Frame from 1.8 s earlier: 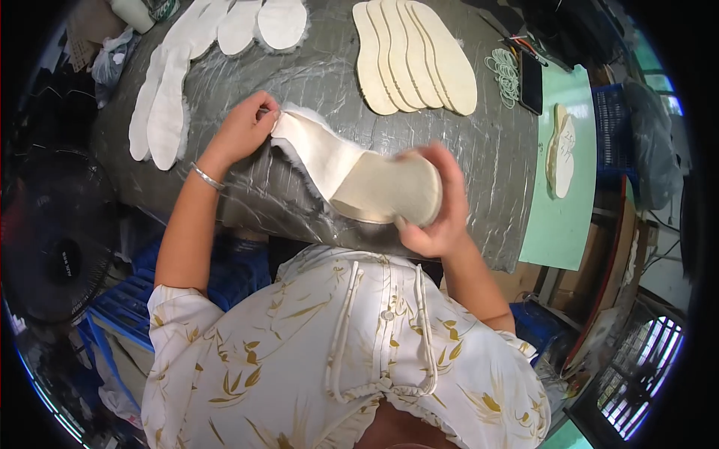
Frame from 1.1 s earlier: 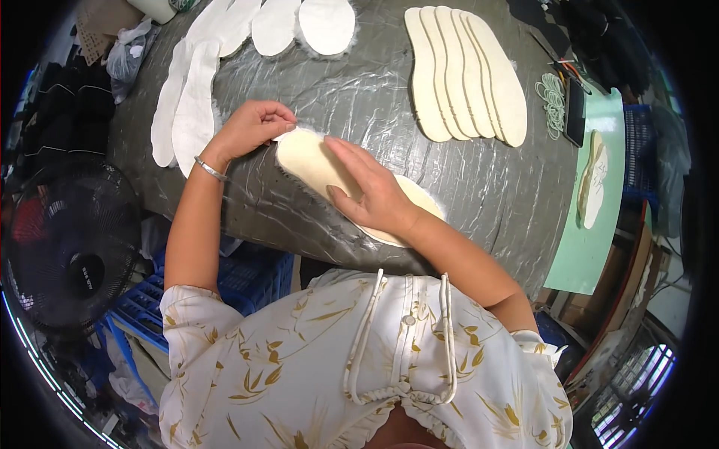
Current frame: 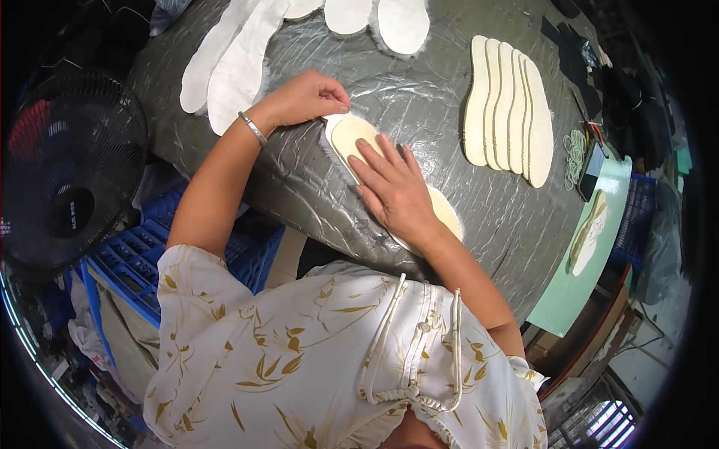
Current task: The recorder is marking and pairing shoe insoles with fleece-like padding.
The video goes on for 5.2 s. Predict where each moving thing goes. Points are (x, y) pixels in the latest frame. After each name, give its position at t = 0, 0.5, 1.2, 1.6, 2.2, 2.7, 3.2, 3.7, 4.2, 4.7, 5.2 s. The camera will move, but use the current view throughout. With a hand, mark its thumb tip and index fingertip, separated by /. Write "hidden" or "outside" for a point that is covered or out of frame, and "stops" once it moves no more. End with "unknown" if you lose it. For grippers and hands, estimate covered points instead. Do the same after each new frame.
cream foam insole: (391, 180) (392, 187) (422, 166) (466, 176) (500, 233) (520, 237) (504, 240) (528, 226) (512, 195) (469, 229) (499, 283)
white fleece insole padding: (384, 184) (385, 188) (434, 159) (473, 180) (498, 242) (521, 248) (503, 250) (513, 251) (501, 240) (453, 282) (499, 318)
left hand: (344, 110)/(345, 109) (335, 112)/(337, 112) (346, 44)/(355, 27) (486, 172)/(478, 106) (506, 243)/(516, 201) (580, 214)/(555, 207) (562, 191)/(535, 191) (578, 190)/(545, 209) (560, 153)/(554, 163) (537, 177)/(544, 200) (536, 219)/(548, 274)
right hand: (362, 189)/(355, 161) (347, 206)/(347, 164) (430, 184)/(440, 168) (453, 195)/(475, 181) (559, 229)/(568, 211) (571, 240)/(584, 239) (556, 252)/(565, 243) (541, 268)/(550, 274) (538, 269)/(546, 264) (499, 332)/(508, 333) (548, 337)/(601, 313)

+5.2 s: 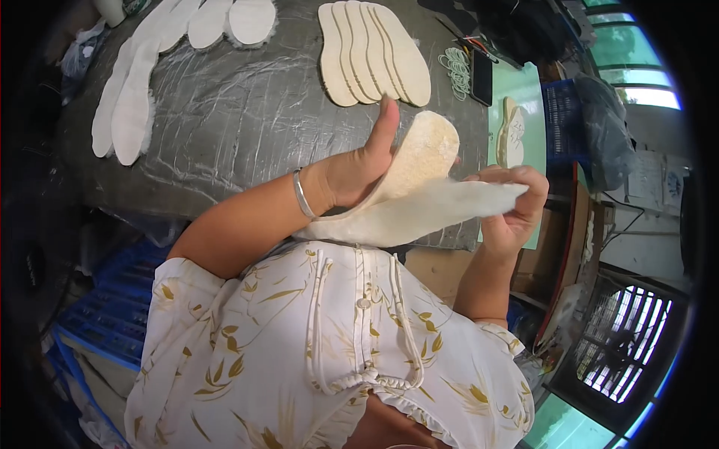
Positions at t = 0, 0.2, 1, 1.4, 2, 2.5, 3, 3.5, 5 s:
cream foam insole: (395, 185) (398, 192) (369, 152) (358, 158) (370, 177) (378, 172) (361, 119) (337, 139) (368, 192)
white fleece insole padding: (410, 217) (420, 213) (376, 181) (363, 182) (363, 200) (368, 200) (365, 164) (330, 190) (378, 221)
left hand: (384, 99)/(455, 162) (382, 210)/(439, 211) (348, 205)/(402, 146) (336, 211)/(388, 160) (334, 227)/(368, 200) (388, 198)/(394, 201) (364, 84)/(391, 99) (341, 94)/(369, 98) (367, 173)/(399, 181)
right hand: (478, 211)/(524, 156) (479, 199)/(506, 143) (450, 206)/(446, 169) (438, 194)/(447, 180) (451, 187)/(443, 172) (445, 197)/(445, 182) (407, 224)/(409, 214) (357, 261)/(364, 253) (455, 208)/(447, 191)

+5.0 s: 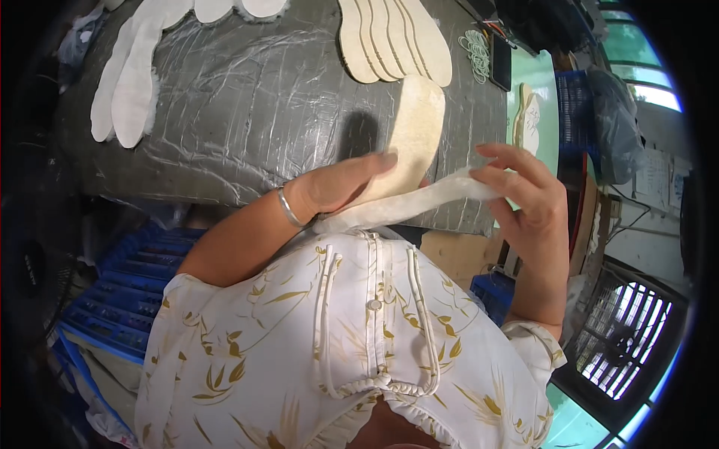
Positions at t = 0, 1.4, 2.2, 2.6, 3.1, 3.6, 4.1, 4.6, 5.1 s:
cream foam insole: (393, 174) (424, 177) (432, 169) (435, 174) (440, 184) (430, 178) (430, 172) (431, 165) (435, 166)
white fleece insole padding: (404, 205) (432, 198) (438, 193) (438, 192) (441, 194) (433, 189) (432, 183) (431, 175) (436, 175)
left hand: (395, 154)/(423, 164) (375, 239)/(417, 214) (385, 241)/(437, 169) (385, 239)/(437, 179) (371, 223)/(427, 170) (379, 208)/(432, 158) (444, 182)/(469, 167) (436, 176)/(461, 161) (438, 179)/(463, 168)
right hand: (484, 194)/(480, 177) (491, 179)/(484, 165) (490, 177)/(483, 162) (489, 180)/(485, 164) (493, 183)/(505, 179) (488, 188)/(498, 181) (491, 189)/(515, 169) (501, 190)/(508, 178) (504, 184)/(510, 173)

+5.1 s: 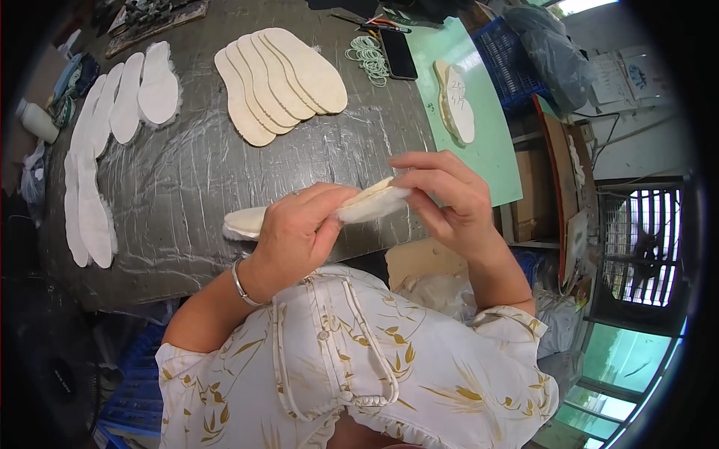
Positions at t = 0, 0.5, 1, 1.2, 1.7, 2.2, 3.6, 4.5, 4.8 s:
cream foam insole: (324, 208) (333, 155) (216, 103) (218, 93) (227, 135) (254, 162) (272, 142) (272, 143) (279, 143)
white fleece insole padding: (328, 216) (337, 154) (208, 102) (208, 100) (217, 149) (235, 171) (268, 150) (263, 153) (271, 157)
left hand: (338, 215)/(356, 195) (309, 155)/(311, 133) (140, 78)/(162, 43) (127, 86)/(146, 50) (152, 95)/(165, 73) (199, 85)/(230, 67) (232, 139)/(239, 113) (242, 157)/(240, 126) (243, 161)/(243, 131)
right hand: (406, 191)/(399, 181) (400, 159)/(420, 93) (295, 162)/(295, 137) (283, 190)/(280, 181) (302, 189)/(294, 171) (266, 167)/(263, 154) (302, 148)/(299, 120) (291, 161)/(285, 145) (294, 163)/(298, 154)

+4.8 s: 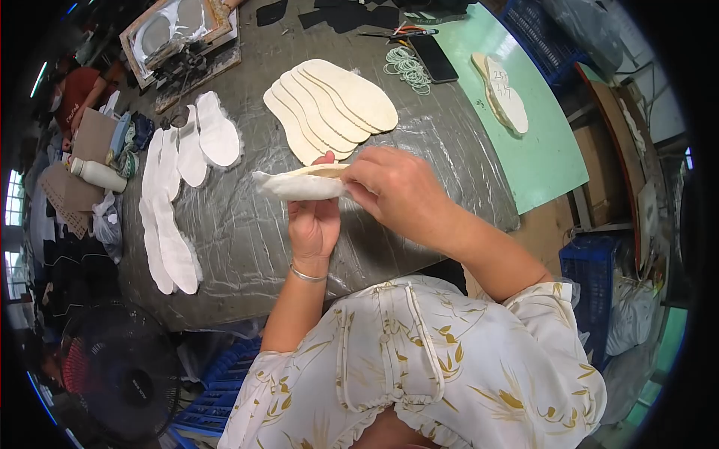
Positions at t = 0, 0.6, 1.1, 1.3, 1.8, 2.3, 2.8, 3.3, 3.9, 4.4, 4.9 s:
cream foam insole: (339, 172) (372, 185) (373, 205) (378, 212) (376, 219) (372, 224) (375, 226) (376, 226) (380, 222) (378, 219) (377, 216)
white fleece insole padding: (335, 185) (372, 193) (375, 213) (380, 219) (379, 225) (374, 230) (376, 231) (379, 233) (376, 227) (376, 222) (376, 219)
left hand: (311, 192)/(306, 164) (323, 208)/(312, 183) (334, 227)/(337, 214) (340, 231)/(341, 220) (341, 233)/(343, 224) (330, 246)/(324, 228) (324, 246)/(324, 239) (319, 246)/(315, 234) (303, 239)/(293, 226) (298, 235)/(306, 231) (345, 255)/(335, 232)
right hand: (356, 189)/(357, 180) (357, 191)/(356, 186) (381, 205)/(376, 192) (389, 210)/(385, 199) (372, 226)/(372, 219) (355, 234)/(352, 228) (342, 240)/(336, 232) (348, 245)/(339, 236) (339, 242)/(324, 224) (320, 256)/(312, 220) (308, 229)/(304, 190)

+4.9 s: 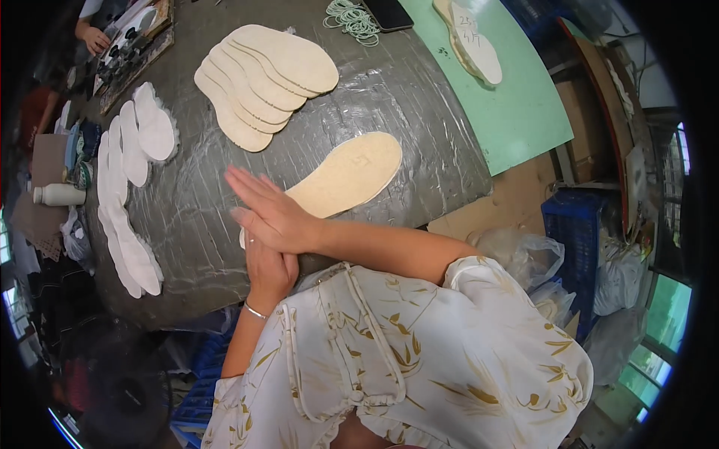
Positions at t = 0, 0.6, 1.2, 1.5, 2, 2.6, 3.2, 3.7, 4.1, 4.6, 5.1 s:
cream foam insole: (320, 191) (332, 195) (336, 185) (348, 174) (339, 168) (342, 164) (334, 177) (323, 171) (324, 181) (320, 184) (334, 182)
white fleece insole padding: (319, 194) (330, 195) (335, 186) (344, 159) (339, 147) (338, 144) (329, 164) (321, 174) (322, 184) (320, 186) (329, 168)
left hand: (291, 238)/(277, 214) (319, 259)/(293, 208) (311, 207)/(294, 172) (325, 179)/(312, 155) (304, 174)/(304, 165) (295, 177)/(295, 166) (300, 183)/(301, 170) (326, 208)/(316, 171) (326, 230)/(307, 176) (284, 223)/(266, 189) (267, 220)/(256, 207)
right hand: (243, 218)/(237, 174) (366, 151)/(371, 116) (402, 151)/(411, 119) (407, 149)/(403, 107) (396, 152)/(396, 101) (412, 140)/(405, 133) (395, 137)/(385, 137) (268, 204)/(267, 154) (326, 154)/(329, 118) (367, 150)/(373, 110) (409, 157)/(404, 141)

